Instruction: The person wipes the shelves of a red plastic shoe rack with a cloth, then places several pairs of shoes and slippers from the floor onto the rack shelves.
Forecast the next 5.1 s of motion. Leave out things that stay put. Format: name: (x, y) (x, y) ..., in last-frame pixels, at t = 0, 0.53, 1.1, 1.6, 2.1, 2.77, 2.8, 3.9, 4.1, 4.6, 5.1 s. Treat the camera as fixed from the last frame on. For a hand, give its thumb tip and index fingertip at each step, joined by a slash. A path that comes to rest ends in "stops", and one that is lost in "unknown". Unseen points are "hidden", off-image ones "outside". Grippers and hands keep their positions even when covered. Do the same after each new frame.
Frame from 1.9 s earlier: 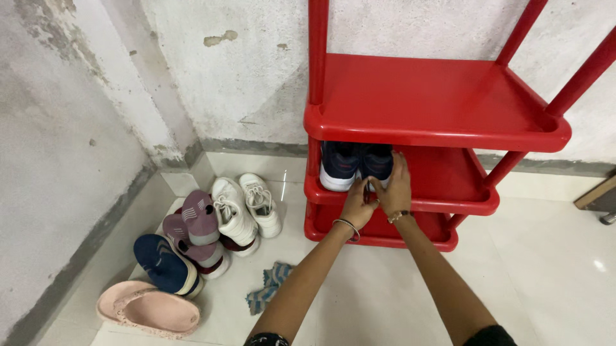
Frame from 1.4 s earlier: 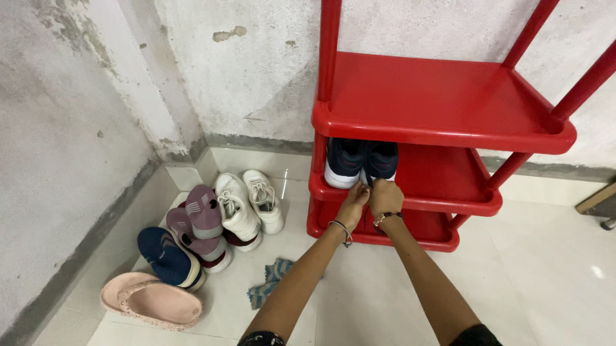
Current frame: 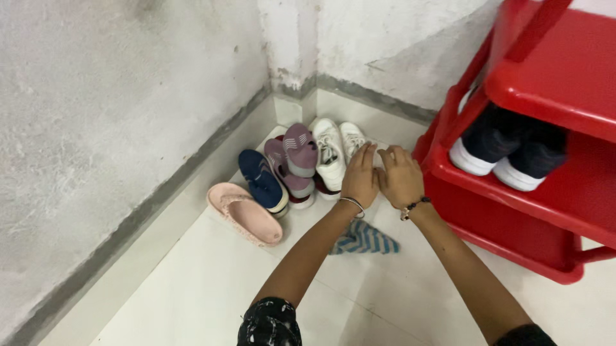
mauve slip-on shoe with white stripes: (300, 149) (291, 144) (301, 134) (395, 152) (570, 211) (608, 188) (606, 187) (600, 200) (615, 201) (598, 187) (598, 187)
left hand: (374, 170)/(373, 143) (306, 181)/(292, 165) (304, 186)/(295, 162) (388, 239)/(391, 196) (525, 314)/(560, 271) (579, 231)/(590, 195) (577, 228)/(587, 194) (573, 226)/(579, 183) (582, 225)/(597, 182) (407, 222)/(422, 190) (297, 198)/(286, 174)
right hand: (379, 172)/(380, 152) (308, 186)/(297, 155) (310, 186)/(306, 172) (406, 226)/(412, 217) (573, 301)/(587, 300) (607, 223)/outside (605, 223)/outside (599, 224)/outside (597, 228)/outside (422, 229)/(428, 195) (302, 197)/(301, 168)

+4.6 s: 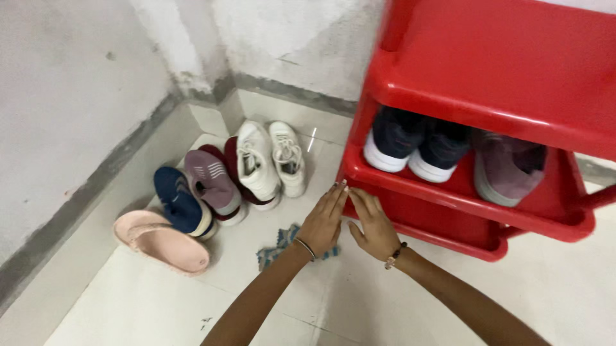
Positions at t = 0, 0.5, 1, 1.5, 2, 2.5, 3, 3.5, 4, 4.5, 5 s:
mauve slip-on shoe with white stripes: (507, 170) (507, 170) (507, 170) (507, 170) (507, 170) (507, 170) (513, 159) (514, 158) (514, 159) (510, 162) (517, 158)
mauve slip-on shoe with white stripes: (212, 181) (219, 166) (217, 172) (233, 167) (408, 188) (595, 188) (567, 177) (563, 176) (553, 175) (559, 179) (564, 177)
left hand: (335, 219)/(344, 185) (232, 206)/(216, 183) (230, 213)/(215, 191) (255, 210)/(250, 187) (435, 277)/(456, 239) (559, 244)/(599, 194) (518, 192)/(520, 155) (514, 180)/(506, 161) (519, 188)/(508, 164) (515, 192)/(517, 158) (460, 206)/(484, 167)
right hand: (350, 225)/(351, 190) (237, 205)/(231, 174) (231, 205)/(231, 184) (280, 201)/(271, 178) (473, 252)/(490, 233) (578, 225)/outside (547, 194)/(591, 178) (542, 197)/(580, 182) (538, 200)/(575, 182) (541, 206)/(589, 176) (471, 205)/(490, 174)

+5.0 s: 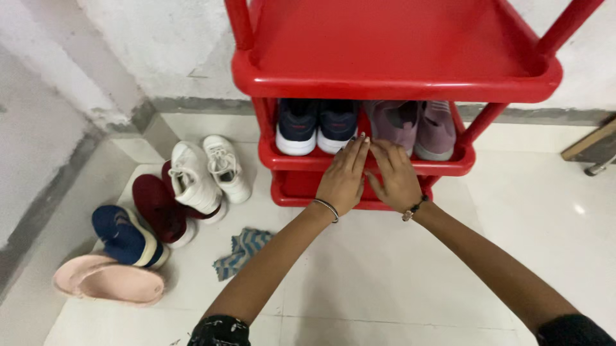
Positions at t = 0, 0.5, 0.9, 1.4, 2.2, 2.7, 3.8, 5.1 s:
blue slip-on shoe: (123, 235) (123, 235) (123, 235) (117, 226) (255, 216) (348, 190) (342, 187) (340, 177)
left hand: (361, 177)/(365, 138) (253, 211)/(252, 176) (176, 235)/(160, 205) (149, 251)/(134, 243) (309, 237)/(299, 231) (367, 237)/(365, 201) (350, 210)/(336, 181) (237, 238)/(218, 210)
right hand: (368, 174)/(370, 143) (267, 212)/(254, 179) (183, 237)/(169, 208) (152, 253)/(138, 239) (315, 241)/(303, 225) (368, 222)/(369, 201) (342, 191)/(348, 181) (237, 232)/(228, 215)

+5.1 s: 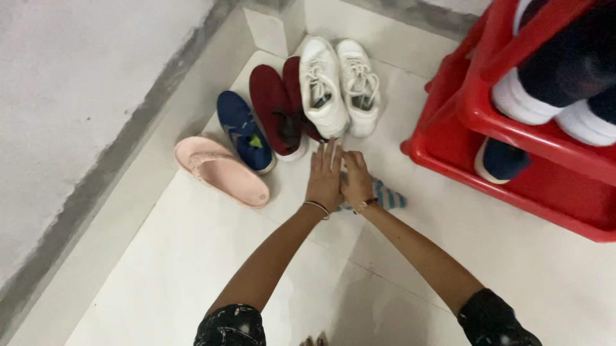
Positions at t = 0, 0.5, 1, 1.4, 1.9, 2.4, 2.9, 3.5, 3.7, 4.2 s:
blue slip-on shoe: (502, 160) (502, 160) (502, 160) (502, 160) (502, 160) (502, 160) (493, 164) (483, 169) (483, 169) (475, 166)
blue slip-on shoe: (244, 132) (233, 124) (251, 122) (343, 147) (474, 190) (468, 164) (462, 160) (459, 158) (455, 155) (447, 154)
left hand: (342, 181)/(337, 143) (264, 181)/(252, 151) (274, 182)/(279, 159) (372, 222)/(383, 202) (483, 275)/(500, 250) (461, 208)/(468, 168) (451, 186)/(457, 145) (448, 171)/(453, 138) (443, 166)/(452, 132) (438, 167)/(445, 132)
right hand: (341, 173)/(341, 151) (259, 151)/(262, 147) (287, 162)/(295, 156) (390, 190)/(401, 185) (507, 238)/(525, 240) (469, 175)/(482, 169) (468, 173)/(480, 149) (474, 172)/(500, 158) (481, 171)/(501, 159) (472, 168)/(491, 158)

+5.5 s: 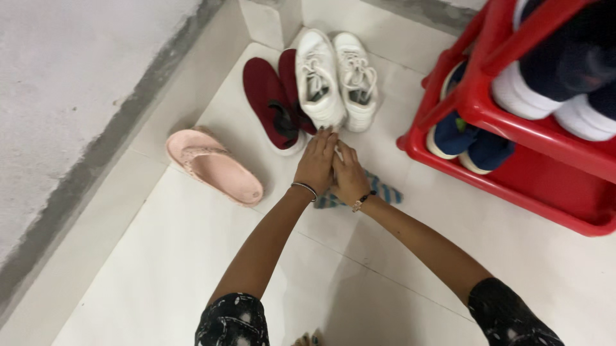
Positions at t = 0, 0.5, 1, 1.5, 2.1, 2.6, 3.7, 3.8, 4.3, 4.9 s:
maroon slip-on shoe with white sole: (272, 104) (268, 100) (266, 109) (276, 66) outside hidden outside outside outside outside
left hand: (329, 173)/(334, 135) (279, 170)/(267, 142) (282, 168)/(263, 138) (305, 166)/(286, 121) (581, 165)/outside unknown
right hand: (330, 180)/(329, 145) (283, 158)/(287, 124) (289, 166)/(297, 150) (314, 152)/(326, 133) outside unknown

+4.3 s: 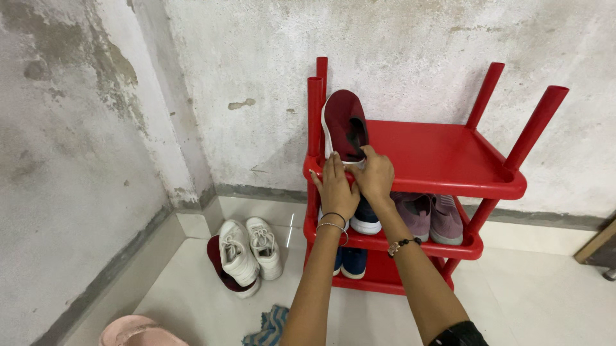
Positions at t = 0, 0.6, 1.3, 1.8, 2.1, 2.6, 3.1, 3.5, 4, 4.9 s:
left hand: (355, 184)/(334, 154) (352, 178)/(334, 149) (353, 177)/(342, 148) (355, 180)/(339, 153) (353, 188)/(338, 155) (353, 188)/(338, 155) (351, 188)/(338, 151) (326, 212)/(324, 172) (267, 244)/(276, 215) (251, 288)/(250, 261)
right hand: (346, 167)/(363, 150) (345, 164)/(361, 152) (350, 166)/(360, 156) (352, 175)/(362, 152) (351, 179)/(359, 152) (352, 187)/(362, 155) (354, 190)/(361, 161) (345, 210)/(352, 176) (307, 246)/(294, 218) (267, 284)/(255, 259)

